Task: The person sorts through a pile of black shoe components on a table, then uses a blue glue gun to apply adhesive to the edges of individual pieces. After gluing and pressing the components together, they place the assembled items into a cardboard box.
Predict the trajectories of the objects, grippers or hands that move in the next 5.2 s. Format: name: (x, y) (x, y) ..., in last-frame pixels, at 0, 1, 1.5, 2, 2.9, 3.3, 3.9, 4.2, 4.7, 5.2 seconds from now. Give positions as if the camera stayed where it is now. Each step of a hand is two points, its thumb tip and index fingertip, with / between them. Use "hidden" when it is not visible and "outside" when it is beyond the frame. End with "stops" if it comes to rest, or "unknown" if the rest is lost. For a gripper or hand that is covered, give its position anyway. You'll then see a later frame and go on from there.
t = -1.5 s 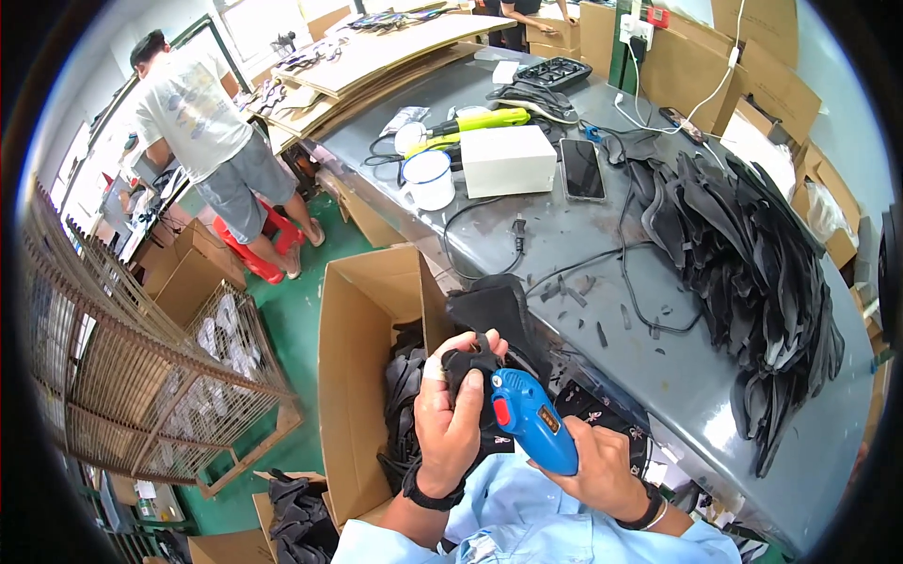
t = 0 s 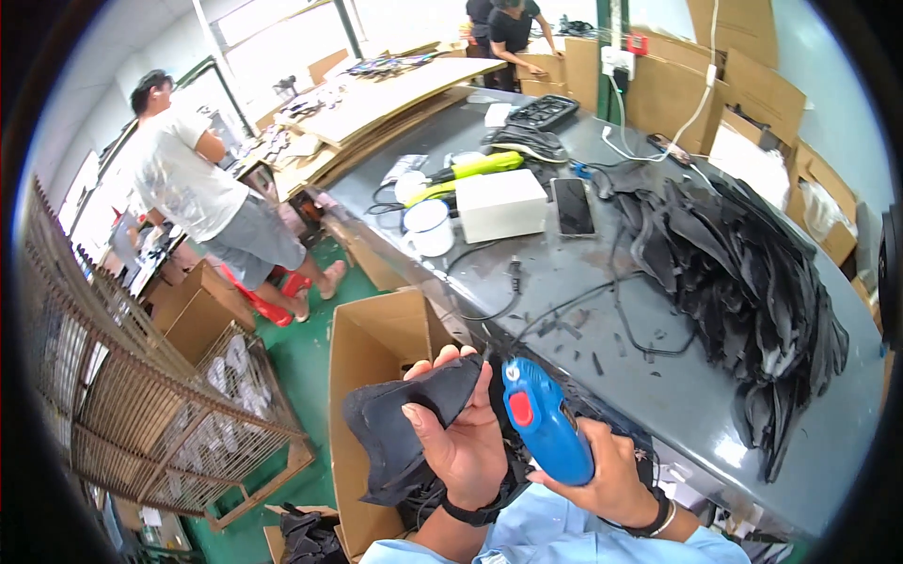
blue electric tool with red button: (546, 420) (540, 437) (540, 442) (535, 444) (528, 458) (534, 452) (537, 444) (534, 440) (539, 443) (529, 457)
black shoe component: (402, 413) (381, 407) (389, 418) (401, 431) (411, 391) (436, 417) (417, 410) (425, 426) (401, 439) (361, 405)
left hand: (405, 414)/(425, 364) (413, 392)/(435, 363) (425, 413)/(414, 375) (452, 405)/(431, 375) (506, 414)/(511, 390) (519, 425)/(525, 399) (410, 377)/(417, 361) (437, 404)/(425, 373) (468, 419)/(466, 389) (458, 431)/(469, 412)
right hand: (531, 479)/(572, 421) (553, 478)/(568, 435) (554, 479)/(568, 437) (541, 490)/(564, 444) (539, 505)/(554, 455) (540, 506)/(563, 447) (539, 503)/(562, 446) (544, 487)/(562, 437) (553, 489)/(565, 440) (559, 492)/(561, 453)

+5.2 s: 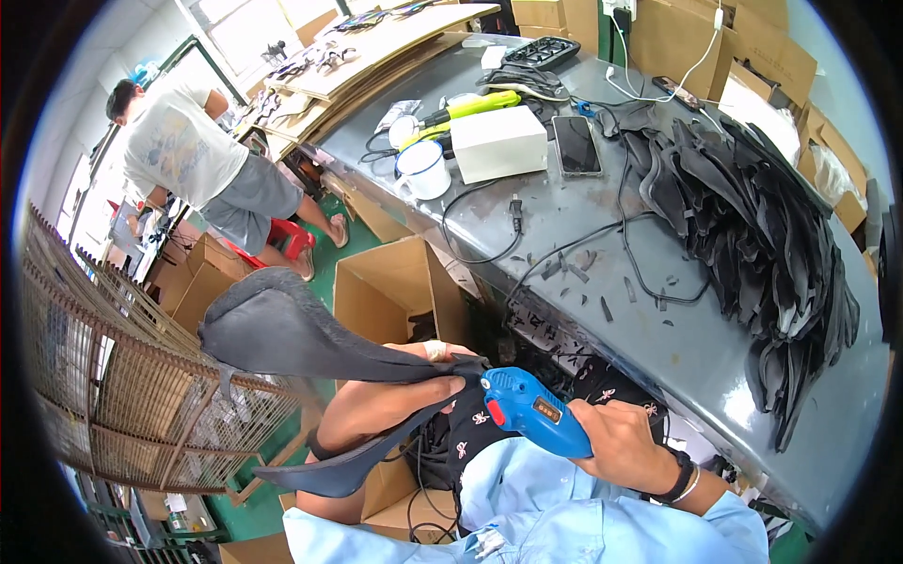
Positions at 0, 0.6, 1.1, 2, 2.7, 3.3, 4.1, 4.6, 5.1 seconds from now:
blue electric tool with red button: (536, 412) (528, 403) (532, 395) (528, 397) (564, 336) (634, 295) (545, 382) (547, 388) (543, 392)
black shoe component: (353, 360) (378, 337) (412, 346) (430, 357) (533, 426) (512, 392) (420, 367) (412, 358) (397, 345)
left hand: (458, 384)/(470, 362) (468, 374)/(472, 337) (404, 335)/(387, 305) (452, 360)/(449, 326) (554, 440)/(562, 383) (513, 407)/(524, 370) (397, 394)/(395, 353) (394, 377)/(408, 340) (428, 353)/(431, 329)
right hand: (567, 451)/(570, 408) (555, 445)/(560, 402) (546, 442)/(562, 396) (554, 443)/(559, 397) (554, 411)/(581, 346) (585, 367)/(628, 315) (542, 431)/(574, 385) (560, 434)/(580, 389) (562, 434)/(573, 391)

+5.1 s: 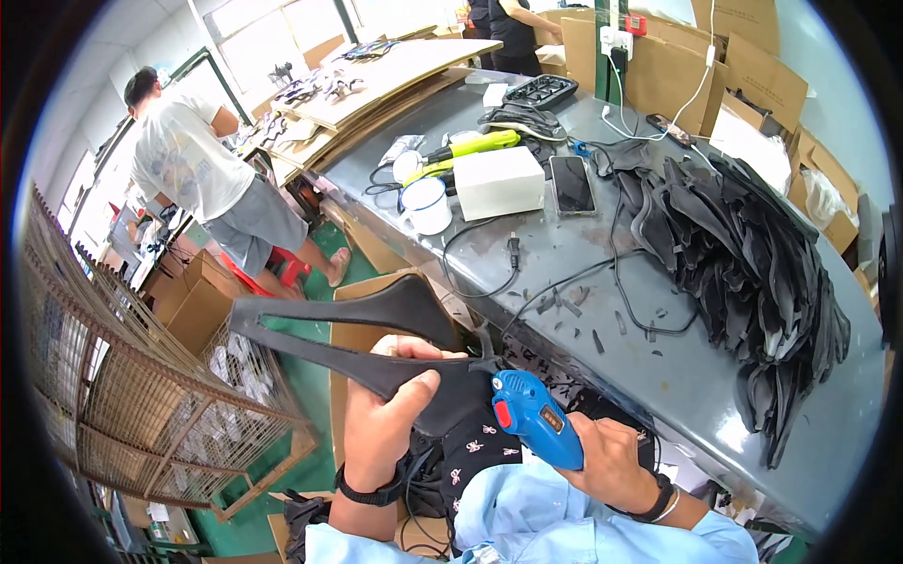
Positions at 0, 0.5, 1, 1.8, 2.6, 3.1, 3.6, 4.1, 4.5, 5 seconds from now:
blue electric tool with red button: (536, 417) (598, 377) (579, 377) (659, 377) (583, 382) (543, 414) (544, 414) (633, 299) (626, 312) (638, 308)
black shoe component: (402, 369) (375, 356) hidden hidden hidden hidden hidden hidden hidden hidden
black shoe component: hidden hidden hidden (677, 221) (522, 332) (489, 330) (512, 332) (567, 390) (506, 402) (495, 412)
left hand: (431, 378)/(434, 356) (371, 352)/(374, 351) (439, 322)/(447, 321) (667, 218)/(663, 217) (474, 357)/(508, 332) (472, 420)/(444, 352) (493, 431)/(465, 368) (492, 487)/(503, 434) (491, 405)/(527, 357) (509, 409)/(525, 359)
right hand: (555, 457)/(565, 416) (576, 427)/(613, 385) (568, 421)/(601, 380) (633, 415)/(667, 386) (567, 432)/(607, 386) (533, 460)/(572, 415) (535, 463)/(575, 416) (591, 368)/(620, 322) (587, 394)/(612, 341) (579, 366)/(634, 328)

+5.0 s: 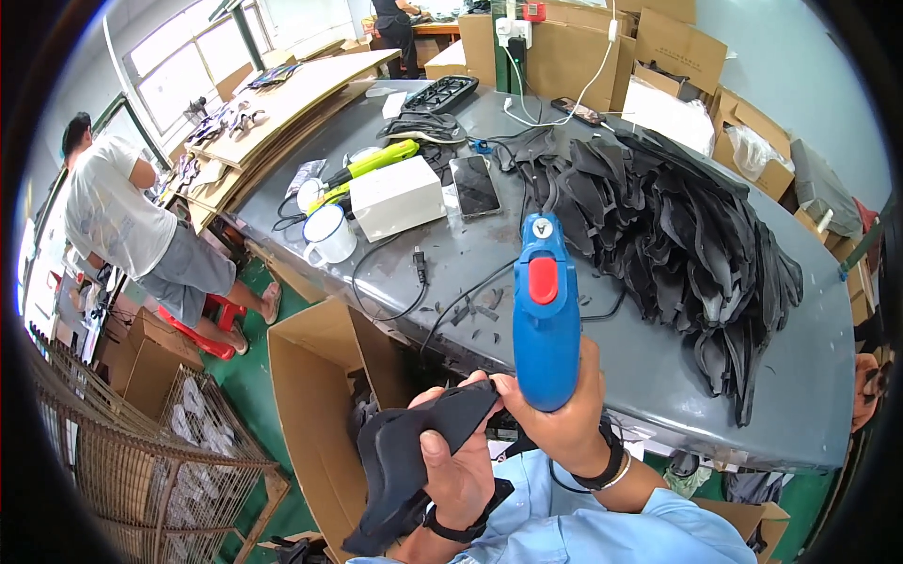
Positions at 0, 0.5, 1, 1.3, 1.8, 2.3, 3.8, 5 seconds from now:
blue electric tool with red button: (545, 313) (464, 431) (457, 433) (464, 429) (471, 433) (469, 433) (462, 422) (489, 430)
black shoe component: (412, 444) (329, 453) (325, 454) (295, 438) (304, 444) (297, 446) (373, 409) (305, 451)
left hand: (421, 441)/(434, 385) (309, 457)/(325, 382) (302, 466)/(333, 381) (300, 412)/(330, 370) (337, 416)/(313, 374) (371, 402)/(358, 374) (430, 456)/(448, 393) (381, 424)/(386, 397)
right hand: (491, 384)/(545, 334) (467, 488)/(494, 432) (464, 483)/(490, 433) (479, 472)/(499, 427) (482, 478)/(502, 430) (478, 483)/(492, 431) (480, 480)/(484, 420) (513, 473)/(516, 429)

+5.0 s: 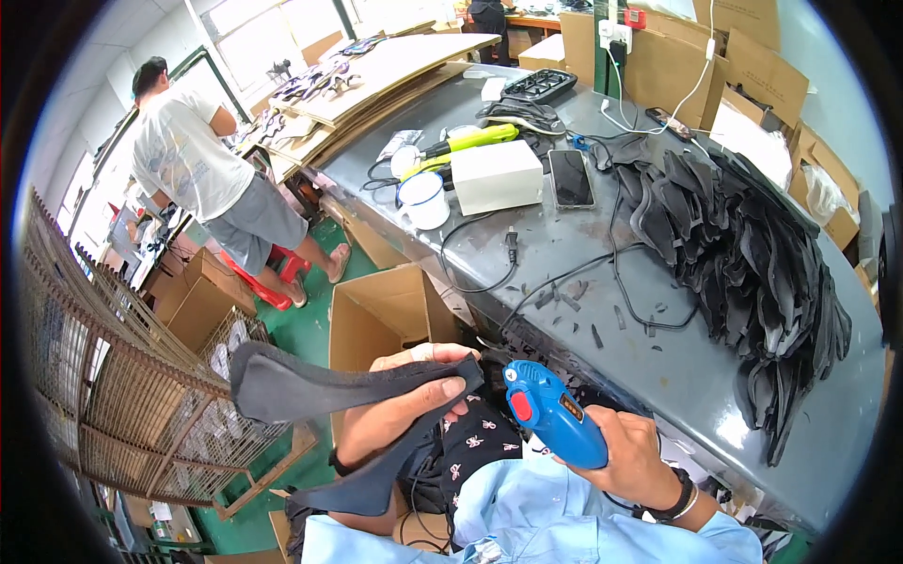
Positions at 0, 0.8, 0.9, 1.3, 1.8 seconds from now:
blue electric tool with red button: (555, 413) (527, 438) (530, 433) (536, 418) (527, 419)
black shoe component: (374, 402) (358, 363) (374, 359) (407, 355) (417, 388)
left hand: (461, 386)/(470, 360) (493, 400)/(508, 371) (496, 398)/(508, 370) (412, 336)/(398, 294) (436, 376)/(412, 339)
right hand: (566, 461)/(582, 415) (551, 479)/(559, 434) (550, 475)/(561, 431) (552, 460)/(564, 418) (529, 477)/(557, 423)

